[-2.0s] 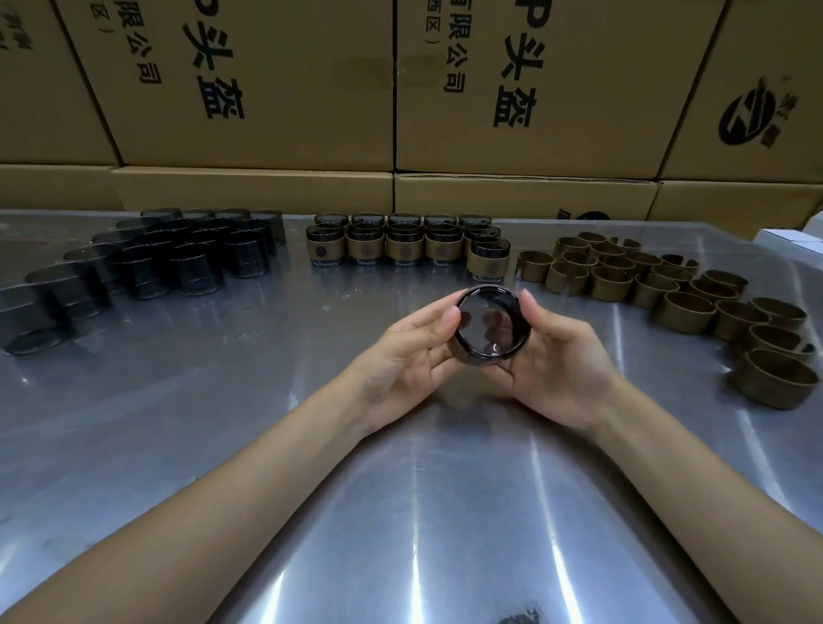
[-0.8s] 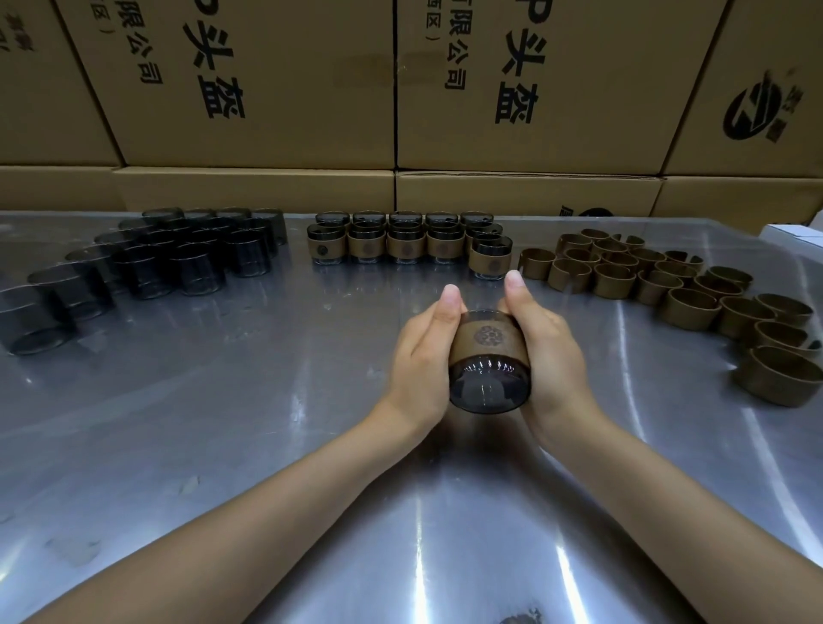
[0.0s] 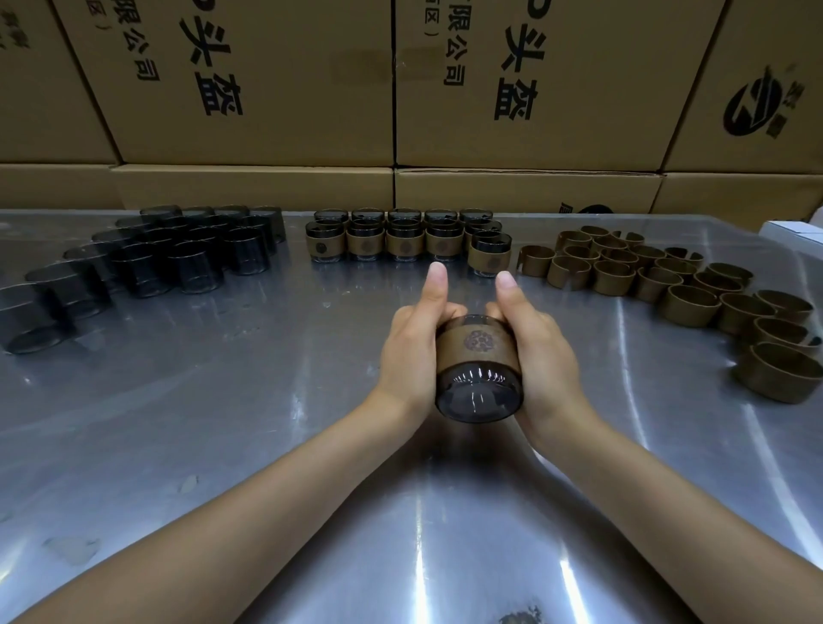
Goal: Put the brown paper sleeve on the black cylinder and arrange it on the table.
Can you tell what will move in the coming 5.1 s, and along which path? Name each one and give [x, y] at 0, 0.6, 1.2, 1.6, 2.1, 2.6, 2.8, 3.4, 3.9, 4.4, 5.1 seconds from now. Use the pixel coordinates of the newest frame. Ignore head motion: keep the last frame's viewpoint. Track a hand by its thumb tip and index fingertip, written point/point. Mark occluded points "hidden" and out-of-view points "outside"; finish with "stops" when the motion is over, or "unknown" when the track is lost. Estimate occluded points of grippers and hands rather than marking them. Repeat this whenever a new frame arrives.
dark glass cup with brown sleeve: [478, 368] [473, 351] [445, 274] [438, 255] stops
dark glass cup: [28, 318] [28, 318] [28, 318] [28, 318] [28, 318] [28, 318] [28, 318] [28, 318] [6, 317] [116, 316] [434, 340]
left hand: [449, 264]/[464, 348] [498, 355]/[465, 345] [460, 275]/[423, 252] [452, 254]/[413, 236] [451, 262]/[418, 239] [450, 264]/[423, 242] [450, 265]/[422, 242] [403, 317]/[409, 297] [140, 328]/[85, 294] [160, 302]/[142, 305] [460, 338]/[442, 351]
right hand: [492, 274]/[485, 342] [510, 286]/[491, 334] [504, 299]/[490, 296] [498, 304]/[481, 317] [486, 315]/[469, 337] [484, 316]/[467, 342] [483, 316]/[467, 342] [484, 317]/[468, 343] [485, 318]/[467, 344] [486, 314]/[468, 342] [428, 386]/[435, 342]

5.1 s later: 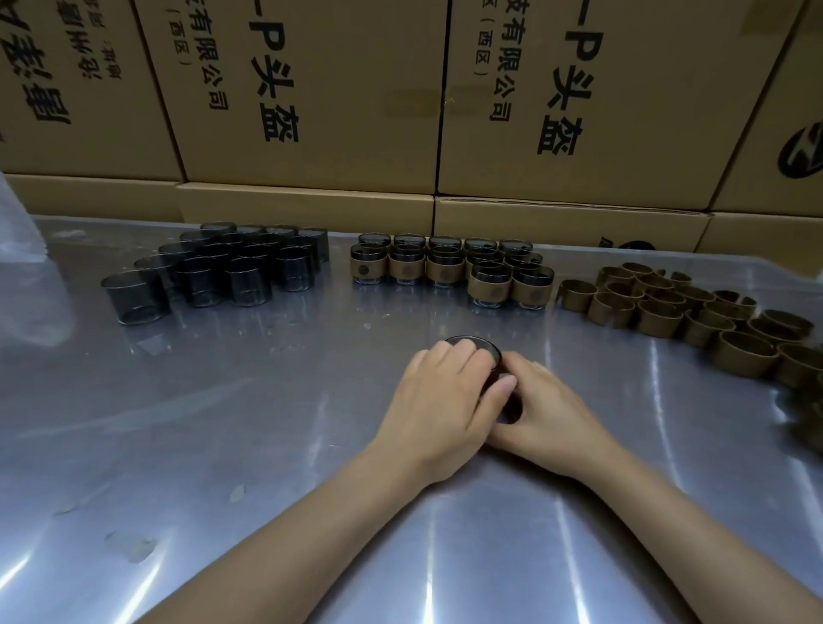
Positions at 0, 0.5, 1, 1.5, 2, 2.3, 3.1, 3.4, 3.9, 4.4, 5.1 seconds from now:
dark glass cup: [481, 373] [489, 365] [464, 372] [493, 348] [468, 363] [467, 378] [509, 357] [507, 367] [545, 365] [533, 368] [508, 344]
left hand: [505, 372]/[484, 383] [517, 382]/[492, 313] [457, 319]/[468, 345] [480, 336]/[490, 307] [514, 366]/[469, 340] [462, 320]/[450, 353] [522, 373]/[503, 309] [536, 376]/[507, 334] [518, 340]/[531, 322] [561, 416]/[519, 338] [475, 314]/[497, 324]
right hand: [469, 417]/[476, 373] [473, 404]/[484, 336] [451, 418]/[469, 340] [465, 388]/[497, 328] [462, 401]/[476, 331] [452, 411]/[467, 335] [555, 303]/[477, 356] [529, 320]/[503, 376] [541, 322]/[507, 374] [532, 328]/[500, 366] [525, 325]/[496, 328]

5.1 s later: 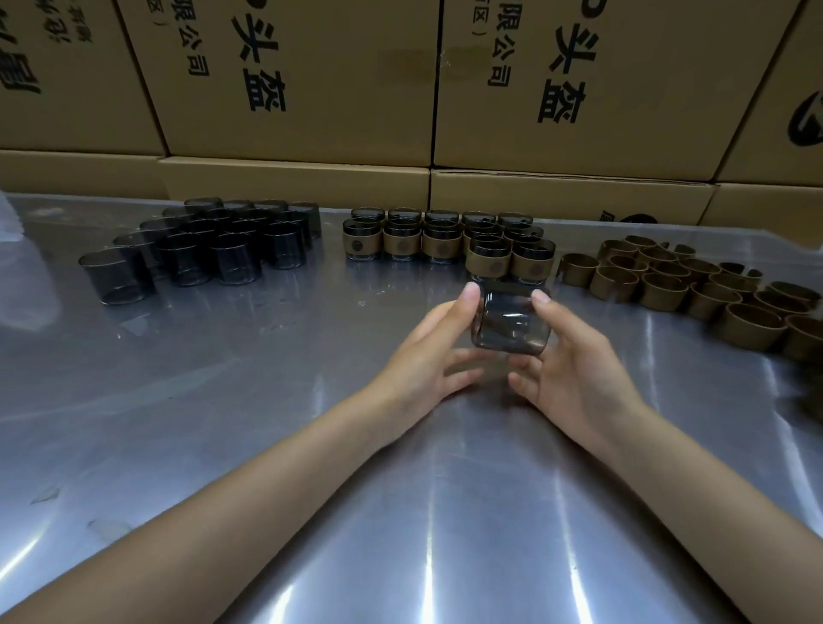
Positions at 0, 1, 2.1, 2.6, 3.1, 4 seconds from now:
dark glass cup: [511, 318] [487, 327] [486, 341] [500, 345] [496, 352] [496, 352]
brown paper sleeve: [815, 400] [815, 400] [815, 400] [815, 400] [815, 400] [615, 342]
left hand: [475, 286]/[498, 298] [488, 311]/[476, 297] [477, 343]/[480, 294] [491, 347]/[482, 306] [479, 312]/[482, 301] [469, 314]/[487, 313]
right hand: [528, 297]/[496, 302] [497, 354]/[497, 289] [506, 317]/[476, 311] [473, 372]/[502, 311] [561, 312]/[563, 290] [575, 332]/[586, 313]

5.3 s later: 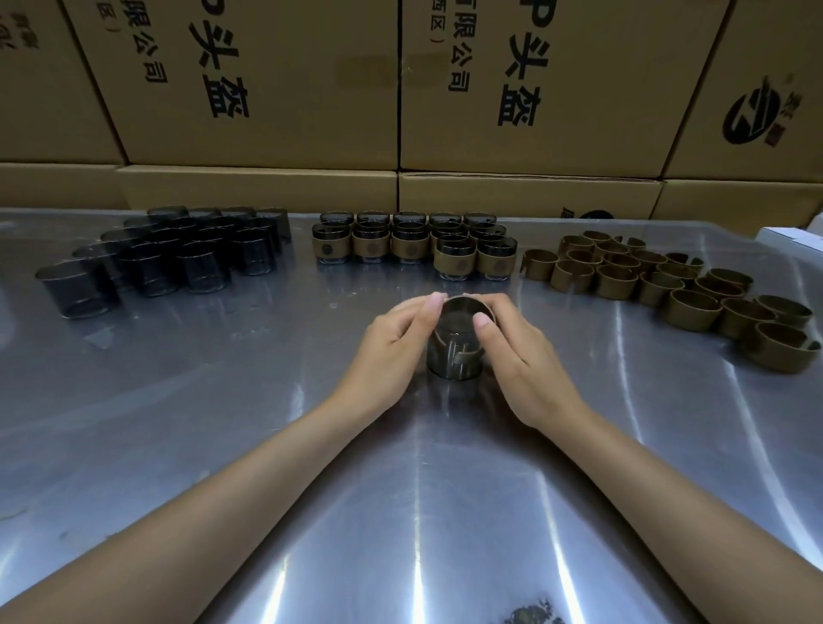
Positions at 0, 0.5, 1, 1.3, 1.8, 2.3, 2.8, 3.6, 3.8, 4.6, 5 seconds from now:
dark glass cup: [457, 344] [463, 346] [463, 345] [464, 345] [456, 343] [469, 342] [470, 338] [470, 328] [469, 321] [470, 352] [450, 369]
brown paper sleeve: [463, 323] [467, 326] [464, 322] [466, 318] [456, 319] [473, 309] [471, 304] [472, 318] [470, 316] [470, 349] [450, 356]
left hand: [441, 295]/[470, 302] [470, 327]/[454, 296] [454, 320]/[468, 299] [451, 316]/[458, 291] [432, 302]/[468, 304] [462, 304]/[483, 290] [445, 297]/[473, 299] [448, 311]/[470, 318] [443, 315]/[470, 315] [445, 371]/[477, 336] [422, 273]/[423, 354]
right hand: [477, 314]/[457, 304] [488, 307]/[471, 308] [486, 310]/[458, 304] [477, 302]/[457, 308] [447, 327]/[459, 289] [480, 300]/[471, 299] [487, 289]/[484, 271] [478, 298]/[456, 291] [484, 308]/[449, 322] [487, 327]/[440, 332] [485, 291]/[482, 365]

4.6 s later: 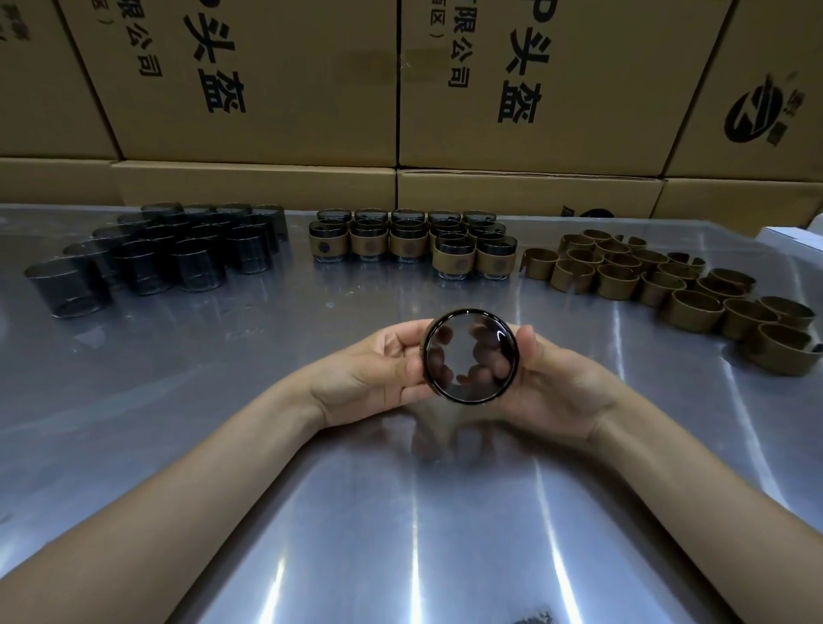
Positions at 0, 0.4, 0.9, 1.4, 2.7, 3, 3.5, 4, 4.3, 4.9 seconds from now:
dark glass cup: [469, 356] [449, 374] [450, 379] [449, 361] [408, 256] stops
brown paper sleeve: [469, 355] [449, 360] [451, 366] [450, 356] [408, 259] stops
dark glass cup: [199, 264] [199, 264] [199, 264] [199, 264] [199, 264] [199, 264] [199, 264] [199, 264] [196, 260] [217, 277]
left hand: [443, 375]/[477, 338] [420, 273]/[421, 356] [433, 289]/[414, 364] [425, 283]/[428, 350] [409, 263]/[381, 242] [408, 255]/[384, 234] [413, 260]/[385, 236] [336, 291]/[334, 282] [233, 283]/[212, 252] [255, 261]/[244, 279]
right hand: [487, 329]/[438, 335] [484, 292]/[481, 368] [476, 298]/[478, 372] [493, 290]/[462, 343] [469, 314]/[461, 328] [468, 317]/[459, 332] [469, 316]/[459, 328] [463, 330]/[457, 340] [463, 335]/[453, 348] [461, 335]/[454, 346]

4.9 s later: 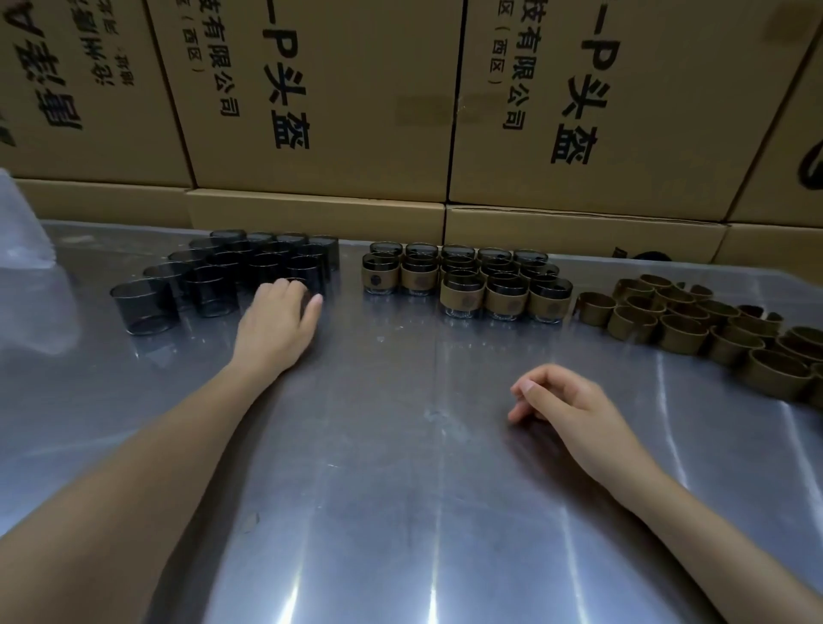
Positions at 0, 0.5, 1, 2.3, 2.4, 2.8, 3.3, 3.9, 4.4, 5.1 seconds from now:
dark glass cup: [276, 305] [526, 388] [524, 377] [529, 376] [524, 378] [510, 396] [541, 359] [545, 373] [554, 378] [545, 369]
left hand: [314, 293]/[301, 308] [542, 393]/[519, 410] [558, 396]/[535, 343] [517, 384]/[533, 342] [529, 398]/[529, 348] [532, 360]/[518, 364] [532, 348]/[528, 316] [575, 390]/[542, 344] [542, 342]/[556, 345] [588, 401]/[541, 349]
right hand: [518, 384]/[511, 396] [499, 422]/[507, 371] [501, 416]/[515, 353] [510, 426]/[512, 361] [507, 427]/[511, 365] [485, 435]/[501, 360] [532, 359]/[531, 337] [571, 332]/[510, 364] [580, 333]/[532, 372] [579, 332]/[513, 373]

